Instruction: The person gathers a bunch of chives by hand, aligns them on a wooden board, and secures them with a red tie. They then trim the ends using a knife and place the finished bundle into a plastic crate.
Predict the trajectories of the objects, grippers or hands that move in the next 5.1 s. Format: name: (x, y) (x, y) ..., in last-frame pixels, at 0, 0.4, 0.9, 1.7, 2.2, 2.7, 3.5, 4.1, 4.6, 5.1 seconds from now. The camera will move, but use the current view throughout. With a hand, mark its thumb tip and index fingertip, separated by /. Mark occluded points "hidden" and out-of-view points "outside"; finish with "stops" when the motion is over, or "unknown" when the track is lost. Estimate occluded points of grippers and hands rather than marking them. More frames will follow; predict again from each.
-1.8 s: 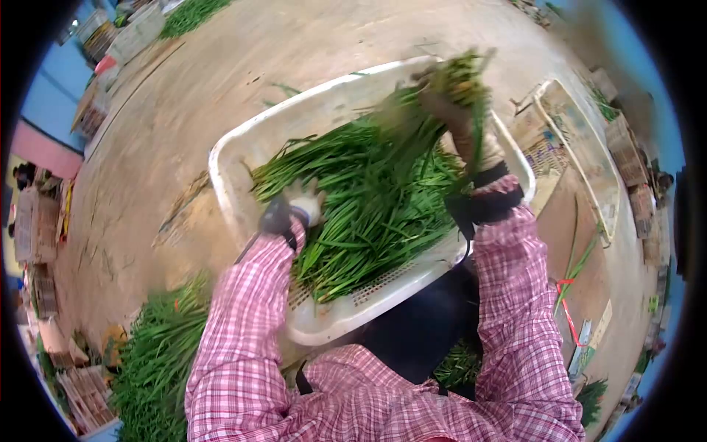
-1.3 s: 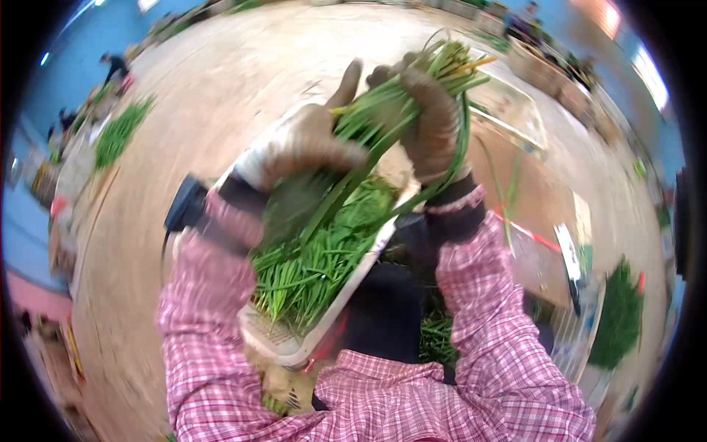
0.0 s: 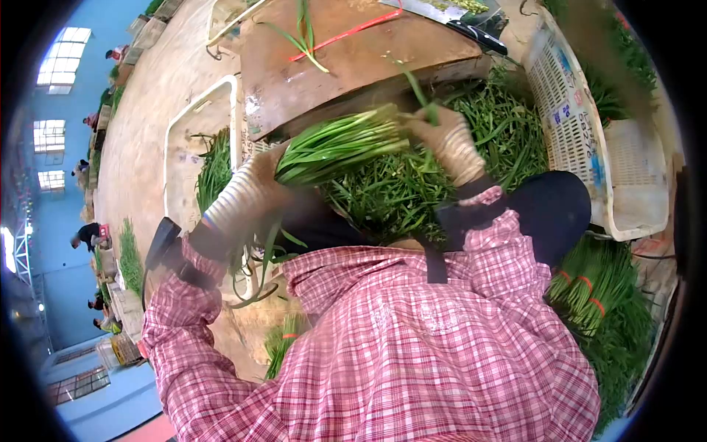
bunch of green chives: (309, 157) (309, 160) (290, 156) (314, 164) (327, 167) (324, 159) (320, 184) (323, 202) (331, 190) (330, 187)
left hand: (309, 186)/(311, 150) (310, 183)/(324, 142) (254, 164)/(279, 112) (275, 176)/(307, 135) (294, 175)/(326, 138) (289, 169)/(316, 132) (311, 218)/(317, 195) (323, 229)/(331, 211) (334, 219)/(347, 194) (331, 219)/(343, 200)
right hand: (411, 122)/(411, 113) (362, 148)/(357, 135) (357, 140)/(349, 124) (384, 131)/(385, 121) (376, 153)/(372, 144) (414, 129)/(415, 131) (409, 119)/(409, 113) (420, 127)/(418, 120) (425, 109)/(425, 104) (443, 99)/(437, 97)

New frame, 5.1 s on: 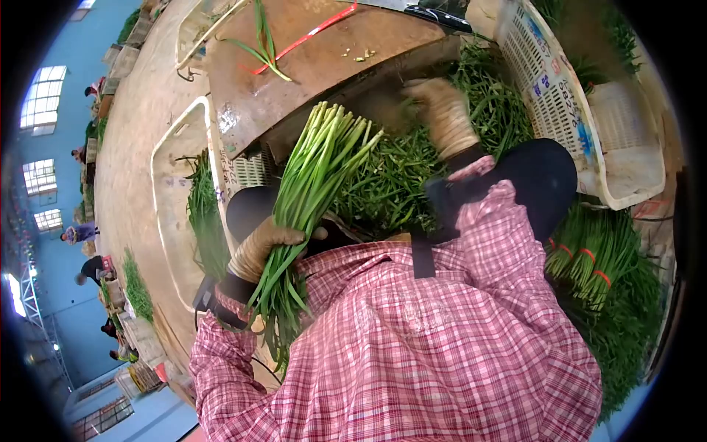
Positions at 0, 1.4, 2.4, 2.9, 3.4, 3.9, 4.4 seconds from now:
bunch of green chives: (300, 199) (298, 212) (301, 214) (296, 220) (297, 220) (290, 225) (284, 220)
left hand: (304, 231)/(316, 209) (296, 236)/(311, 214) (299, 250)/(316, 223) (295, 250)/(309, 224) (295, 253)/(310, 228) (285, 258)/(302, 230) (284, 250)/(298, 227)
right hand: (406, 90)/(401, 89) (339, 116)/(341, 106) (364, 105)/(366, 98) (419, 96)/(426, 86) (352, 137)/(346, 127) (384, 116)/(385, 112) (360, 117)/(350, 103)

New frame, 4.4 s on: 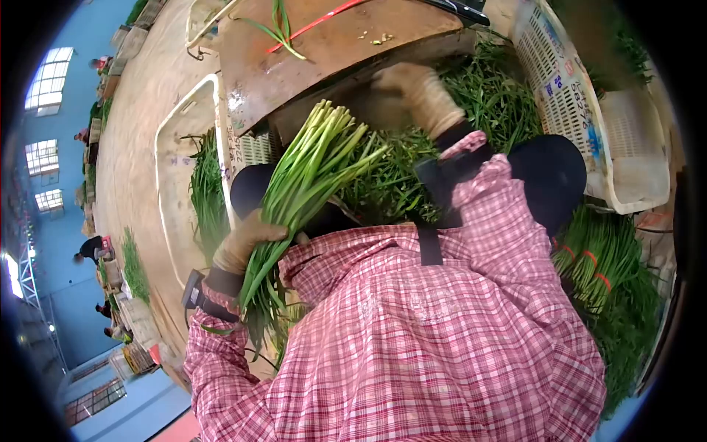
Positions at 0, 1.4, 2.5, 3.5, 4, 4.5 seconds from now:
bunch of green chives: (291, 197) (305, 164) (310, 156) (445, 65) (387, 153) (263, 44)
left hand: (289, 227)/(305, 206) (304, 201)/(316, 175) (311, 193)/(314, 171) (374, 110)/(389, 49) (237, 180)/(488, 138) (307, 87)/(343, 42)
right hand: (374, 98)/(364, 85) (376, 106)/(372, 90) (409, 67)/(419, 70) unknown

